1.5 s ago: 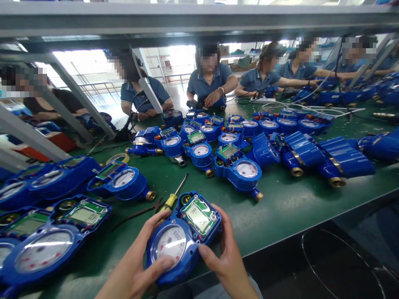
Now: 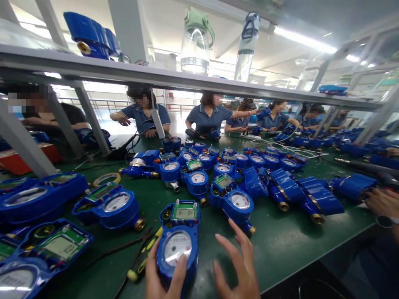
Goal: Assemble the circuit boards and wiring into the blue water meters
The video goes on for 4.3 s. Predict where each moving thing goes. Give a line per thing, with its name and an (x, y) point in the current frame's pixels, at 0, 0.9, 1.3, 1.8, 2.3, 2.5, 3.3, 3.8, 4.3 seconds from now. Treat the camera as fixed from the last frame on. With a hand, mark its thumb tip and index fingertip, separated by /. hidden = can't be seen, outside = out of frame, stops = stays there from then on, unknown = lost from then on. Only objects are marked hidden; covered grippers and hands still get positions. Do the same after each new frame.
blue water meter: (179, 241) (183, 211) (184, 208) (188, 201) (187, 195) (190, 193) (198, 182) (201, 177) (202, 171)
blue water meter: (233, 201) (234, 201) (234, 198) (234, 192) (233, 187) (233, 185) (234, 175) (233, 169) (232, 164)
left hand: (177, 246)/(161, 238) (185, 211)/(171, 206) (187, 210)/(173, 202) (191, 205)/(177, 196) (192, 197)/(177, 190) (194, 194)/(181, 187) (198, 184)/(190, 178) (202, 179)/(194, 174) (202, 172)/(195, 168)
right hand: (219, 258)/(216, 237) (232, 212)/(248, 193) (231, 211)/(248, 194) unknown

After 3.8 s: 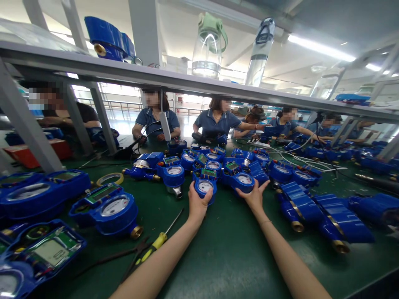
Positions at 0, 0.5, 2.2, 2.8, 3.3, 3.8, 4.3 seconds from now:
blue water meter: (205, 185) (206, 178) (204, 170) stops
blue water meter: (240, 179) (238, 173) (235, 169) stops
left hand: (206, 187)/(198, 181) (207, 179)/(200, 174) unknown
right hand: (236, 188)/(252, 178) (234, 181)/(251, 174) (192, 206)/(191, 198) (193, 204)/(192, 198) (191, 206)/(188, 202) (159, 218)/(155, 215) (100, 230)/(119, 192)

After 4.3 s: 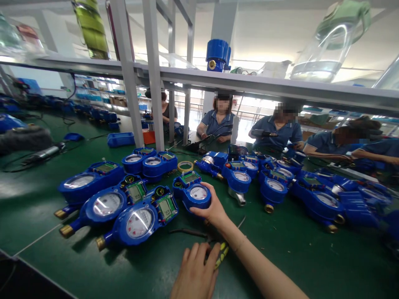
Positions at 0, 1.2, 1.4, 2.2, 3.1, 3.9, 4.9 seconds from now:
blue water meter: (195, 194) (195, 184) stops
blue water meter: (145, 220) (145, 220) (145, 220) (145, 220) (145, 220) (148, 219) (232, 283)
yellow and black screwdriver: (223, 252) (226, 248) (224, 252) (237, 244) (247, 225) (250, 230) (250, 230)
right hand: (190, 209)/(201, 183) (217, 270)/(212, 243) (227, 261)/(224, 244) (232, 252)/(238, 243) (243, 227)/(245, 221) (182, 256)/(177, 240) (256, 270)/(243, 233)

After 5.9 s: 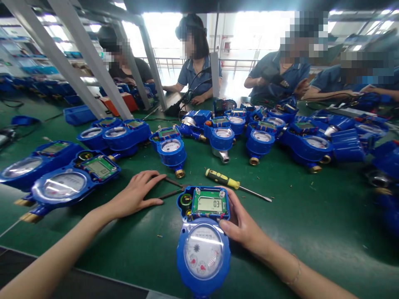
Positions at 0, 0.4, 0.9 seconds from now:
dark metal pliers: (173, 188) (156, 204) hidden
left hand: (162, 199)/(167, 176) (144, 209)/(155, 194) (150, 269)/(184, 243)
right hand: (221, 222)/(216, 189) (216, 227)/(222, 195) (212, 245)/(224, 195)

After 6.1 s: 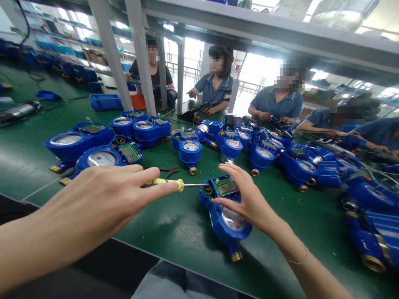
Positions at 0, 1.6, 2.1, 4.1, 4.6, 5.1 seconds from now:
blue water meter: (227, 209) (226, 213) (226, 215) (227, 210) (229, 215) (230, 219)
yellow and black screwdriver: (176, 185) (181, 196) (177, 205) hidden (184, 209) (184, 209)
left hand: (146, 186)/(180, 185) (138, 208)/(182, 191) (133, 216)/(179, 195) unknown
right hand: (217, 199)/(219, 170) (214, 193)/(212, 176) (212, 192)/(209, 181) (216, 185)/(211, 177) (212, 205)/(210, 183) (213, 204)/(214, 184)

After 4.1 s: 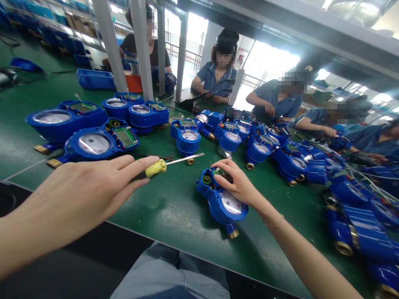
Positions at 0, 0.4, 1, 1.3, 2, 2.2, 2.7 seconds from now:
blue water meter: (224, 199) (226, 204) (227, 207) (227, 212) stops
dark metal pliers: (167, 159) (167, 159) (164, 160) (187, 162) (228, 150) (216, 153) (214, 155)
right hand: (215, 175)/(210, 167) (210, 194)/(209, 173) (211, 192)/(213, 174) (216, 194)/(220, 176) (215, 193)/(220, 178) (214, 191)/(220, 179) (221, 188)/(223, 177)

